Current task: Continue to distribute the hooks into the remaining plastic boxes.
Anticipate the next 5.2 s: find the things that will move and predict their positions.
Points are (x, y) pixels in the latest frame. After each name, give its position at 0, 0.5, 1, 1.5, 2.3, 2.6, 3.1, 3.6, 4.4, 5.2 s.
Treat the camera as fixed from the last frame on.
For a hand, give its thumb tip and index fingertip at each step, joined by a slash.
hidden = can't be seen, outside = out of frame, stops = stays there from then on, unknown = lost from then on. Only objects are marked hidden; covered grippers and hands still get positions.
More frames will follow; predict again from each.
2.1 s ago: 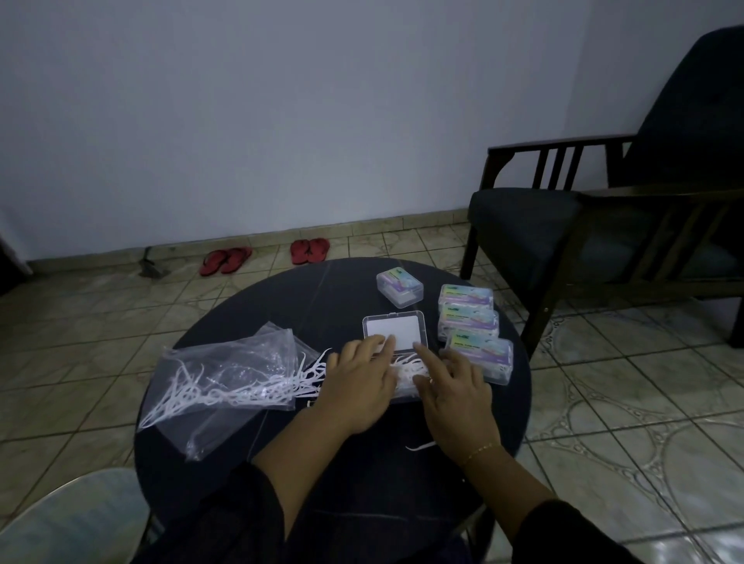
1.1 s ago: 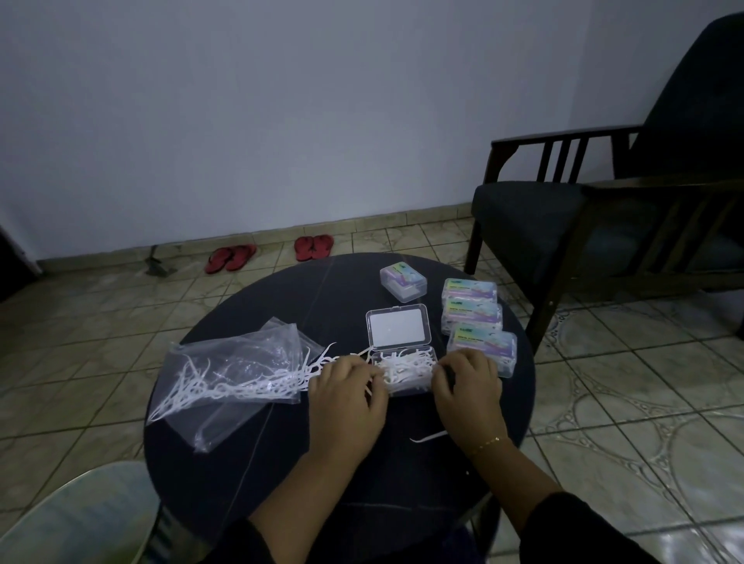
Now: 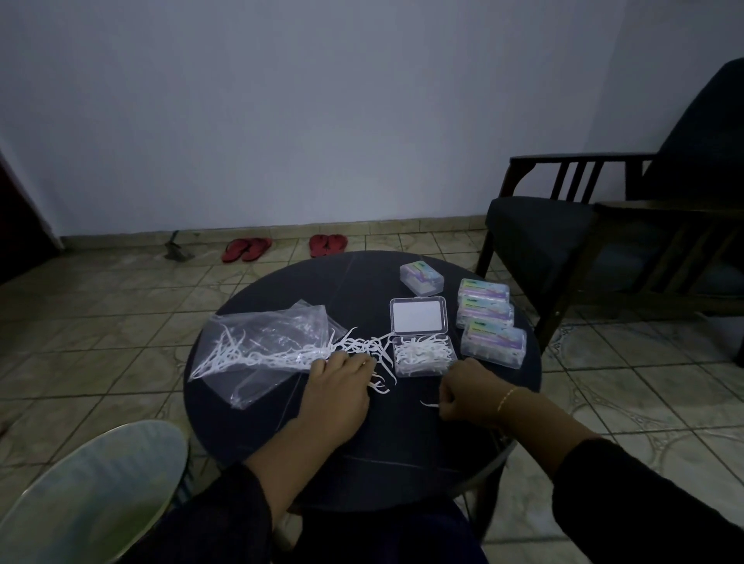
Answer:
white floss pick: (435, 405) (428, 334) hidden hidden hidden hidden hidden hidden hidden hidden
small bunch of white floss picks: (358, 347) (369, 351) (375, 351) (426, 334) hidden hidden hidden hidden hidden hidden
left hand: (355, 413)/(367, 378) (372, 374)/(372, 367) (353, 399)/(356, 385) (423, 327)/(424, 328) (420, 347)/(413, 322) (395, 349)/(397, 323) (389, 348)/(396, 337) (370, 338)/(359, 317) (411, 321)/(416, 311) (422, 350)/(426, 332)
right hand: (438, 408)/(452, 408) (419, 335)/(423, 318) (443, 350)/(458, 334) (444, 346)/(458, 333) (438, 351)/(438, 329) (427, 356)/(423, 330) (420, 361)/(419, 334) (440, 364)/(439, 337) (446, 355)/(449, 330) (440, 351)/(442, 329)

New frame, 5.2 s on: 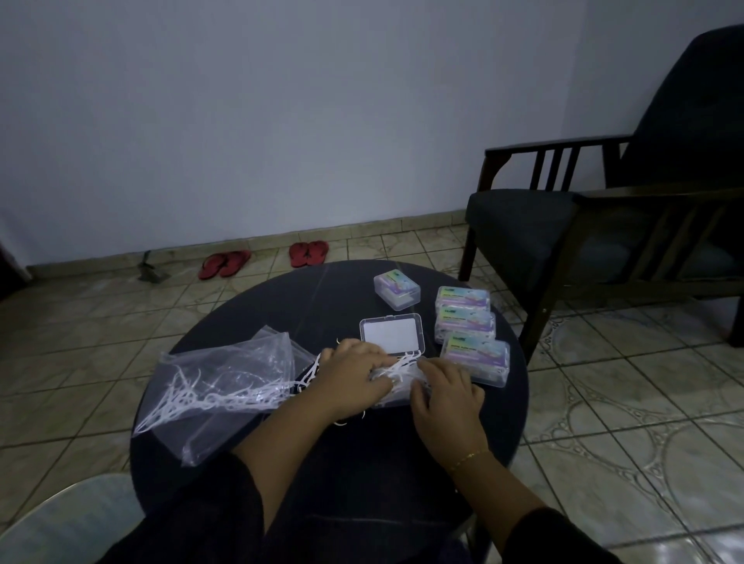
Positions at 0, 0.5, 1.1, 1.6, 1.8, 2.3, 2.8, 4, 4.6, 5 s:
left hand: (395, 376)/(400, 353) (375, 364)/(361, 319) (373, 380)/(362, 333) (391, 397)/(362, 347) (392, 396)/(367, 350) (392, 392)/(369, 351) (389, 394)/(372, 357) (377, 385)/(368, 362) (375, 383)/(371, 364) (377, 391)/(377, 375)
right hand: (415, 376)/(417, 349) (413, 377)/(421, 348) (421, 388)/(430, 358) (431, 375)/(437, 358) (435, 373)/(436, 356) (420, 384)/(427, 356) (430, 376)/(438, 354) (426, 380)/(422, 371) (426, 376)/(424, 357) (428, 378)/(427, 361)

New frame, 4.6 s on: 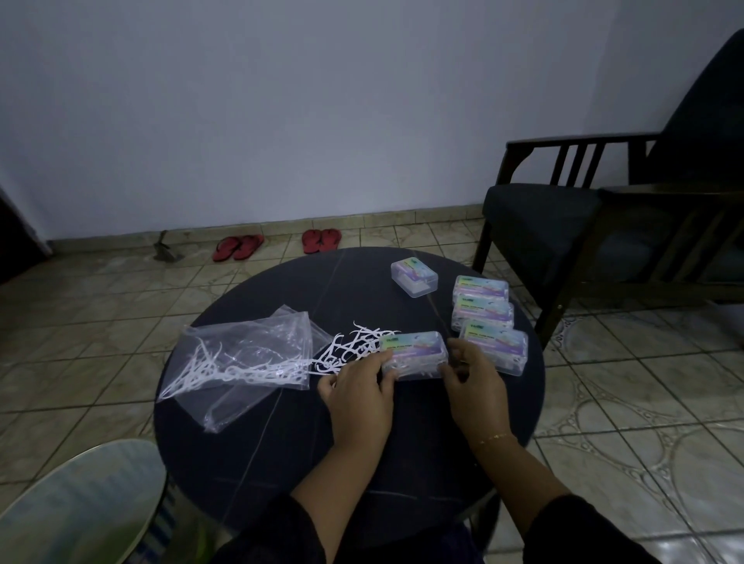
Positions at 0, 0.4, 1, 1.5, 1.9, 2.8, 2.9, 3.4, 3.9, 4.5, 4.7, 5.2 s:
right hand: (443, 360)/(442, 342) (445, 362)/(444, 346) (448, 362)/(443, 350) (448, 364)/(452, 346) (449, 365)/(444, 352) (440, 371)/(438, 365) (439, 372)/(435, 362) (446, 372)/(445, 362) (441, 371)/(436, 347) (439, 371)/(436, 352) (436, 374)/(443, 337) (436, 383)/(421, 358)

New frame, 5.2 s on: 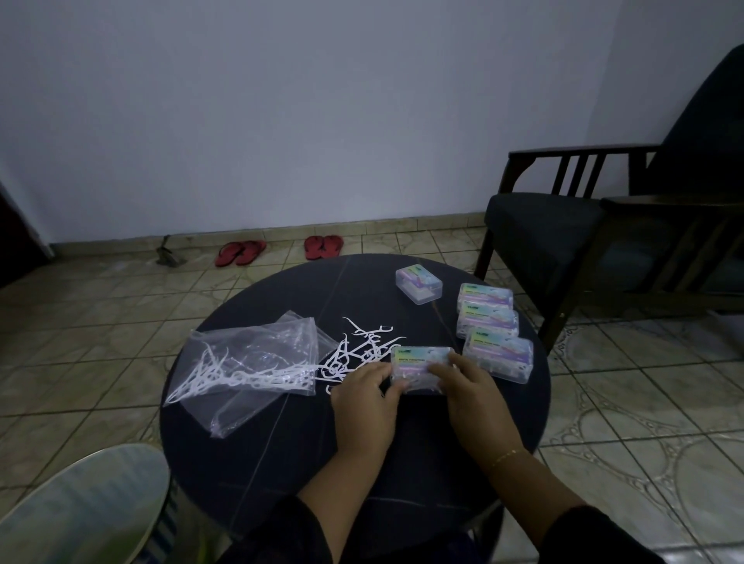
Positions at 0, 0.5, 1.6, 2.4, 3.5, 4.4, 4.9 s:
clear plastic box with pastel label: (422, 369) (423, 367) (428, 370) (425, 371) (420, 338) (430, 310) (430, 310)
clear plastic box with pastel label: (418, 284) (418, 284) (418, 284) (418, 284) (418, 284) (411, 266) (429, 380)
left hand: (404, 373)/(398, 358) (410, 385)/(408, 372) (421, 396)/(414, 371) (422, 391)/(419, 378) (418, 341)/(428, 329) (402, 311)/(414, 295) (420, 388)/(395, 340)
right hand: (442, 390)/(427, 365) (437, 392)/(429, 370) (435, 391)/(429, 376) (437, 399)/(428, 378) (421, 319)/(424, 316) (409, 270)/(428, 254) (425, 390)/(434, 354)

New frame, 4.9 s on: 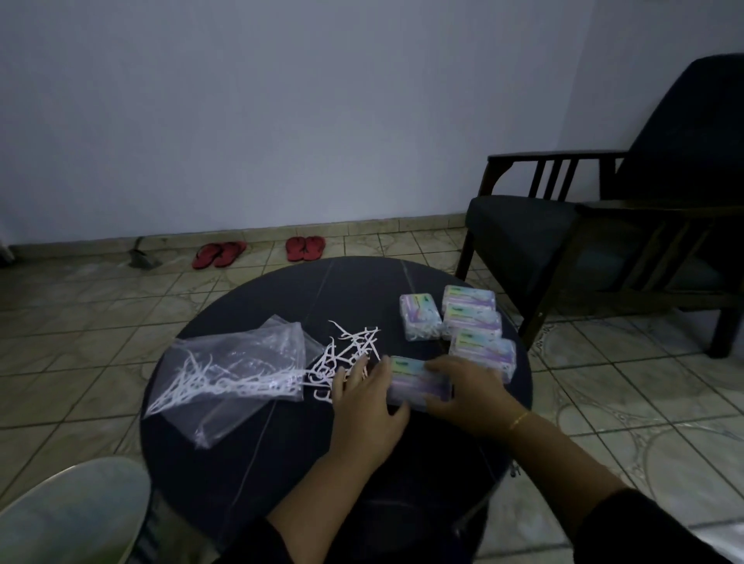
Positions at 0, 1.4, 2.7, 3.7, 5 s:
clear plastic box with pastel label: (416, 383) (417, 388) (402, 401) (417, 383) (411, 368)
small bunch of white floss picks: hidden hidden hidden (350, 362) (353, 381)
left hand: (409, 390)/(383, 344) (401, 408)/(355, 346) (368, 396)/(333, 352) (352, 389)/(354, 371) (335, 383)/(363, 360)
right hand: (413, 393)/(422, 357) (402, 330)/(404, 322) (346, 363)/(357, 344) (408, 353)/(420, 353) (416, 423)/(404, 392)

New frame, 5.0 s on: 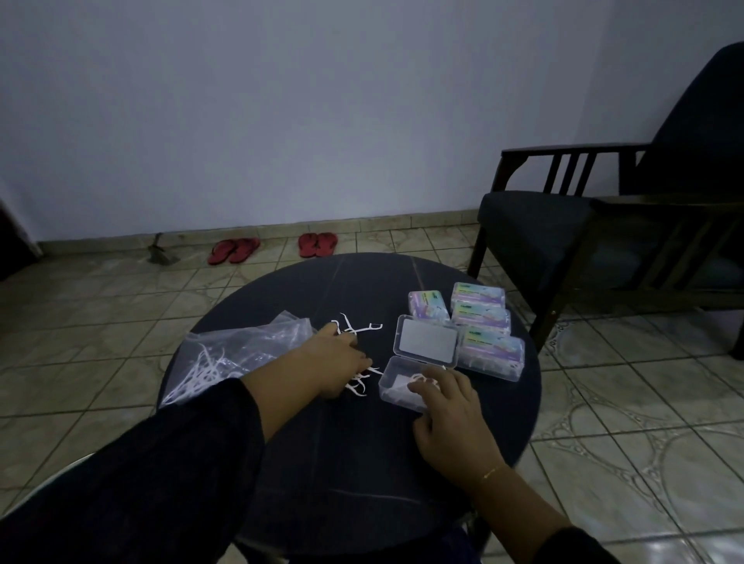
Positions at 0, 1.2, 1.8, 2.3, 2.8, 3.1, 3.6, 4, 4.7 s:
small bunch of white floss picks: (360, 377) (373, 344) (401, 380) stops
white floss pick: hidden (343, 425) (343, 425) (343, 425) (345, 409) (355, 386) (364, 375) (371, 367) (384, 350)
left hand: (343, 378)/(370, 356) (353, 336)/(362, 340) (404, 345)/(412, 328) (357, 415)/(357, 356) (358, 378)/(357, 375) (347, 385)/(342, 385) (373, 358)/(357, 367) (364, 372)/(350, 362) (382, 348)/(382, 349)
right hand: (421, 419)/(410, 388) (426, 398)/(411, 380) (427, 402)/(428, 362) (414, 407)/(413, 389) (414, 396)/(411, 362) (414, 395)/(415, 362) (420, 419)/(417, 386) (416, 410)/(418, 397) (417, 416)/(425, 375)

